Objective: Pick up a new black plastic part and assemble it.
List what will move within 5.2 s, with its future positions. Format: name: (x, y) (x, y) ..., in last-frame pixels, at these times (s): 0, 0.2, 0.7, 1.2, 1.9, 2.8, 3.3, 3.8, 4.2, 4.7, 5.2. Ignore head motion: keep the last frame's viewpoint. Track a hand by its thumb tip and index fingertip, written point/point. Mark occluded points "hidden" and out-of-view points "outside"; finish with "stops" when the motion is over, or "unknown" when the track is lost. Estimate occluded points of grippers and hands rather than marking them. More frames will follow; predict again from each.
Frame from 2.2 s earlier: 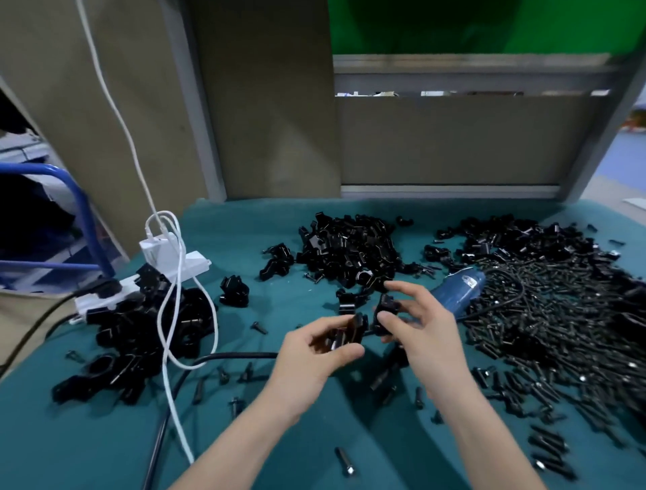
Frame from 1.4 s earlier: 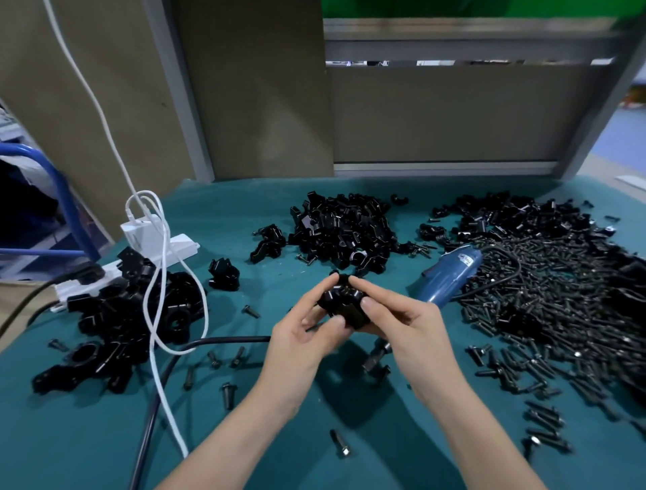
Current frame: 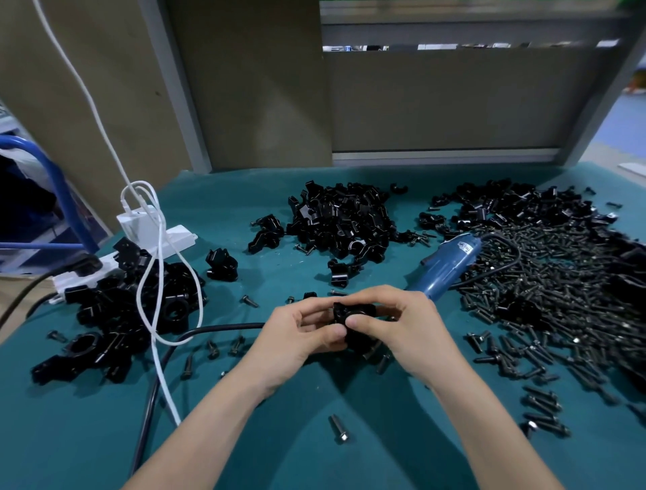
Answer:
black plastic clamp half: (343, 317) (341, 319) (343, 318) (348, 318) (357, 322) (359, 326) (355, 325) (351, 323) (344, 325) (347, 325) (350, 325)
black plastic clamp half with socket: (359, 313) (358, 315) (357, 313) (363, 316) (372, 319) (371, 326) (370, 325) (368, 325) (357, 333) (361, 330) (365, 327)
dark hex screw: (226, 382) (226, 382) (226, 382) (226, 382) (226, 382) (226, 382) (288, 346) (350, 310) (346, 319) stops
dark hex screw: (237, 346) (237, 346) (237, 346) (237, 346) (237, 346) (237, 346) (237, 346) (237, 346) (237, 346) (263, 321) (298, 287)
left hand: (347, 331)/(352, 302) (347, 332)/(350, 302) (346, 330)/(353, 311) (351, 334)/(351, 316) (365, 337)/(362, 310) (368, 340)/(364, 309) unknown
right hand: (345, 321)/(339, 300) (344, 320)/(335, 299) (354, 332)/(347, 300) (360, 335)/(356, 307) (371, 343)/(362, 315) (374, 355)/(358, 321) (233, 364)/(210, 370) (353, 298)/(346, 296) (351, 324)/(353, 318) unknown

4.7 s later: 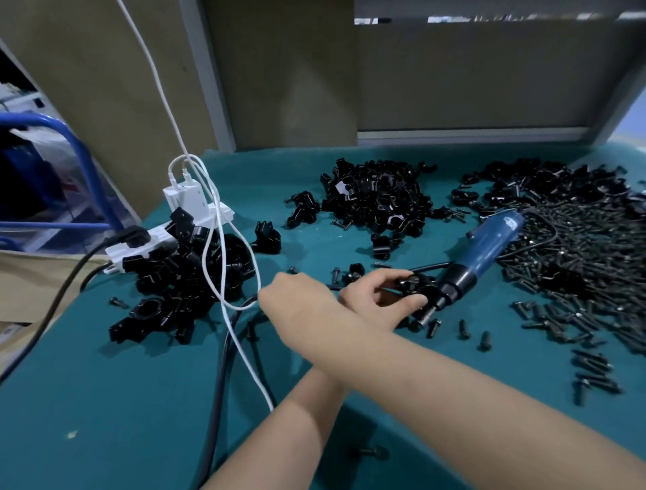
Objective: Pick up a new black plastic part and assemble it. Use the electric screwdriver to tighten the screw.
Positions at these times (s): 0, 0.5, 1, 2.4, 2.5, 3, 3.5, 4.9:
blue electric screwdriver: (478, 255) (478, 255) (478, 255) (478, 255) (478, 255) (478, 255) (481, 252) (517, 197)
black plastic clamp half: (403, 291) (407, 291) (411, 291) (400, 281) (386, 284) (395, 288) (382, 287) (361, 282)
black plastic clamp half with socket: (417, 295) (422, 292) (426, 289) (418, 282) (400, 274) (405, 280) (393, 280) (373, 294)
dark hex screw: (403, 286) (404, 286) (406, 287) (402, 264) (390, 265) (398, 271) (383, 272) hidden
dark hex screw: (325, 286) (371, 249) (446, 248) (417, 266) (410, 272) (419, 279) hidden hidden

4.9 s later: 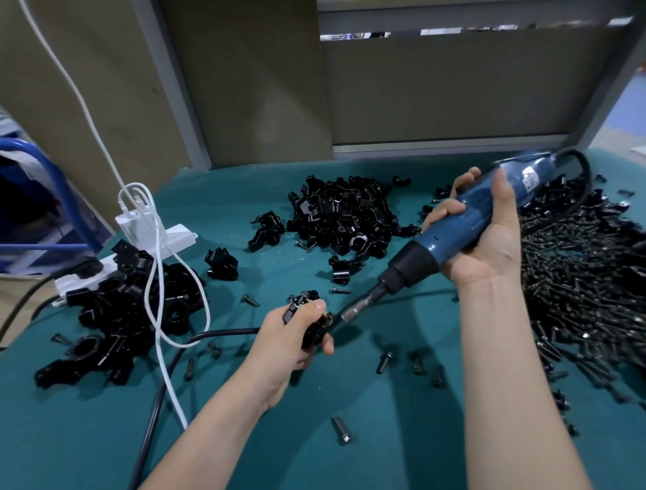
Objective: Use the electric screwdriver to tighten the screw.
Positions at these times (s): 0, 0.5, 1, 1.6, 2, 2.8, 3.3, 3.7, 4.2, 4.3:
blue electric screwdriver: (462, 224) (454, 225) (451, 226) (447, 227) (443, 224) (461, 226) (492, 224) (461, 218) stops
black plastic clamp half: (303, 316) (308, 323) (308, 327) (309, 326) (305, 324) (316, 353) (317, 332) stops
black plastic clamp half with socket: (316, 329) (321, 339) (320, 346) (322, 343) (319, 340) (326, 352) (328, 324) stops
left hand: (322, 303)/(314, 321) (328, 309)/(323, 337) (334, 316)/(336, 353) (330, 310)/(321, 342) (327, 308)/(318, 342) (350, 325)/(337, 363) (353, 334)/(343, 348) (352, 329)/(335, 337) (354, 333)/(330, 341) (356, 333)/(330, 340)
right hand: (492, 169)/(473, 173) (465, 173)/(463, 174) (462, 178)/(457, 176) (458, 181)/(455, 178) (451, 176)/(450, 173) (483, 168)/(462, 154) (534, 179)/(521, 174) (490, 171)/(479, 170) stops

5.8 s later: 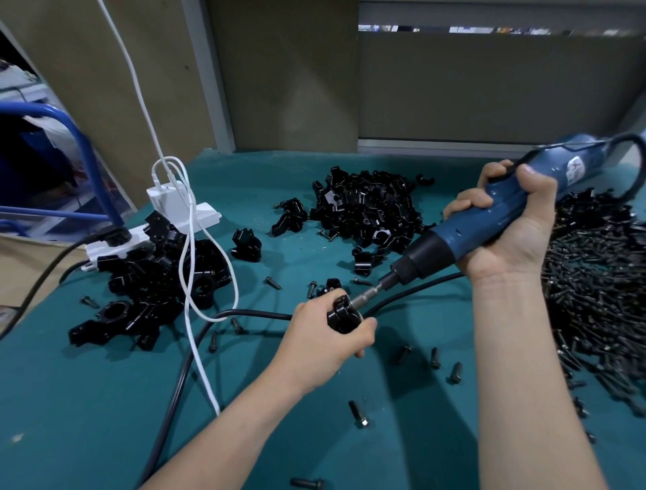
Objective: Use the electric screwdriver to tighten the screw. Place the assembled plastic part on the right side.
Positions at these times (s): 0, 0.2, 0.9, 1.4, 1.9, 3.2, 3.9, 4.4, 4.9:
blue electric screwdriver: (485, 217) (483, 217) (475, 219) (503, 242) (467, 276) (443, 285) (433, 284) (444, 289) (455, 274)
black plastic clamp half: (340, 318) (341, 319) (339, 320) (350, 349) (266, 256) hidden hidden hidden hidden
black plastic clamp half with socket: (350, 315) (351, 316) (351, 318) (364, 343) (276, 262) hidden hidden hidden hidden
assembled black plastic clamp: (246, 245) (246, 245) (246, 245) (246, 245) hidden (284, 249) hidden hidden hidden
black plastic clamp half: (294, 208) (294, 208) (294, 208) (294, 208) (294, 208) (294, 208) (296, 209) (347, 171) (365, 191)
left hand: (375, 320)/(347, 326) (376, 319)/(347, 327) (374, 321)/(349, 333) (388, 319)/(393, 351) (279, 224)/(280, 250) (300, 241)/(283, 251) (296, 216)/(279, 198) (348, 160)/(349, 166) (470, 198)/(470, 190)
right hand: (510, 170)/(506, 170) (509, 170)/(504, 169) (498, 171)/(492, 171) (541, 200)/(521, 183) (484, 234)/(475, 229) (464, 241)/(499, 240) (452, 244)/(495, 237) (459, 252)/(448, 243) (467, 256)/(458, 249)

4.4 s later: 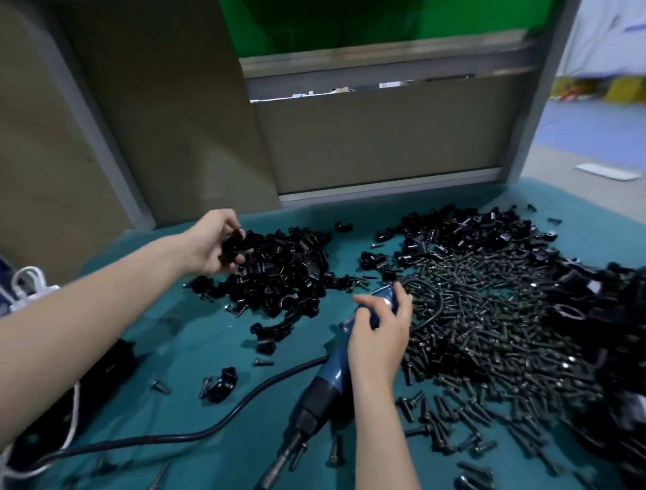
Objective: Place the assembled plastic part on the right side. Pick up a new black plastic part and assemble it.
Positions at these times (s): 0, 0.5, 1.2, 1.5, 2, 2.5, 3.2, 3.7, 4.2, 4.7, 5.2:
blue electric screwdriver: (341, 359) (348, 345) (331, 352) stops
black plastic clamp half: (234, 245) (242, 269) (259, 323) (217, 408) (200, 417) (201, 411) (222, 412) (226, 410) (227, 414) (220, 421) (224, 430)
black plastic clamp half with socket: hidden (391, 232) (293, 313) (280, 374) (288, 368) (232, 363) (251, 401) (251, 398) (253, 406) (258, 404) (251, 415)
left hand: (240, 231)/(240, 238) (386, 239)/(387, 230) (300, 301)/(292, 315) (240, 408)/(243, 362) (236, 412)/(231, 405) (231, 425)/(212, 375) (237, 419)/(237, 389) (230, 414)/(231, 389) (231, 425)/(234, 401) (230, 430)/(235, 387) (229, 434)/(236, 403)
right hand: (362, 307)/(345, 303) (372, 310)/(355, 308) (294, 297)/(284, 310) (265, 342)/(251, 350) (275, 356)/(264, 345) (231, 394)/(226, 343) (232, 414)/(228, 385) (248, 420)/(234, 373) (248, 428)/(233, 389) (250, 425)/(252, 392) (314, 390)/(311, 362)

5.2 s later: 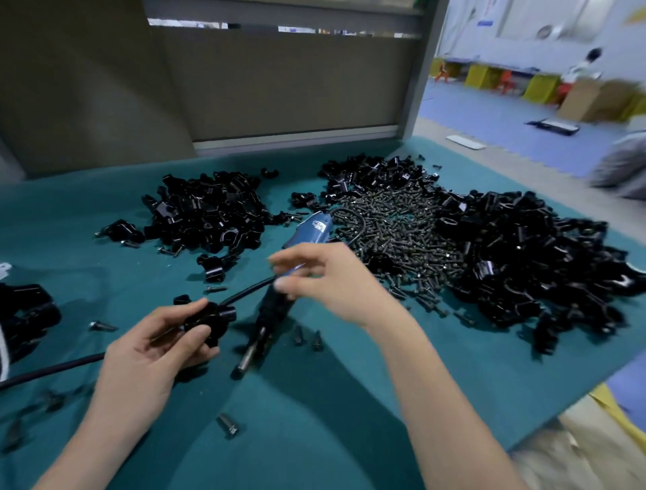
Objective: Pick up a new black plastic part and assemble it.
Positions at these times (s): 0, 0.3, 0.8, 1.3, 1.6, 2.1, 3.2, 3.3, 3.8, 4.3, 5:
black plastic clamp half with socket: (222, 315) (221, 314) (222, 314) (224, 315) (224, 316) (224, 321) (219, 327) (217, 328) (226, 318) (225, 319) (221, 309)
dark hex screw: hidden hidden hidden hidden (387, 278) (207, 304) (200, 307) (201, 308) (197, 318) (195, 319) (184, 312)
left hand: (202, 336)/(207, 306) (202, 334)/(206, 302) (209, 330)/(205, 303) (211, 330)/(207, 305) (212, 329)/(208, 302) (219, 331)/(212, 303) (215, 332)/(213, 305) (212, 334)/(212, 304) (215, 331)/(211, 306) (215, 334)/(212, 306) (200, 328)/(200, 295)
right hand: (277, 287)/(270, 268) (404, 287)/(398, 285) (398, 295)/(389, 288) (390, 293)/(389, 283) (387, 286)/(383, 279) (208, 302)/(196, 296) (198, 300)/(194, 294) (197, 305)/(193, 297) (233, 280)/(235, 274) (220, 299)/(217, 302) (199, 285)/(200, 319)

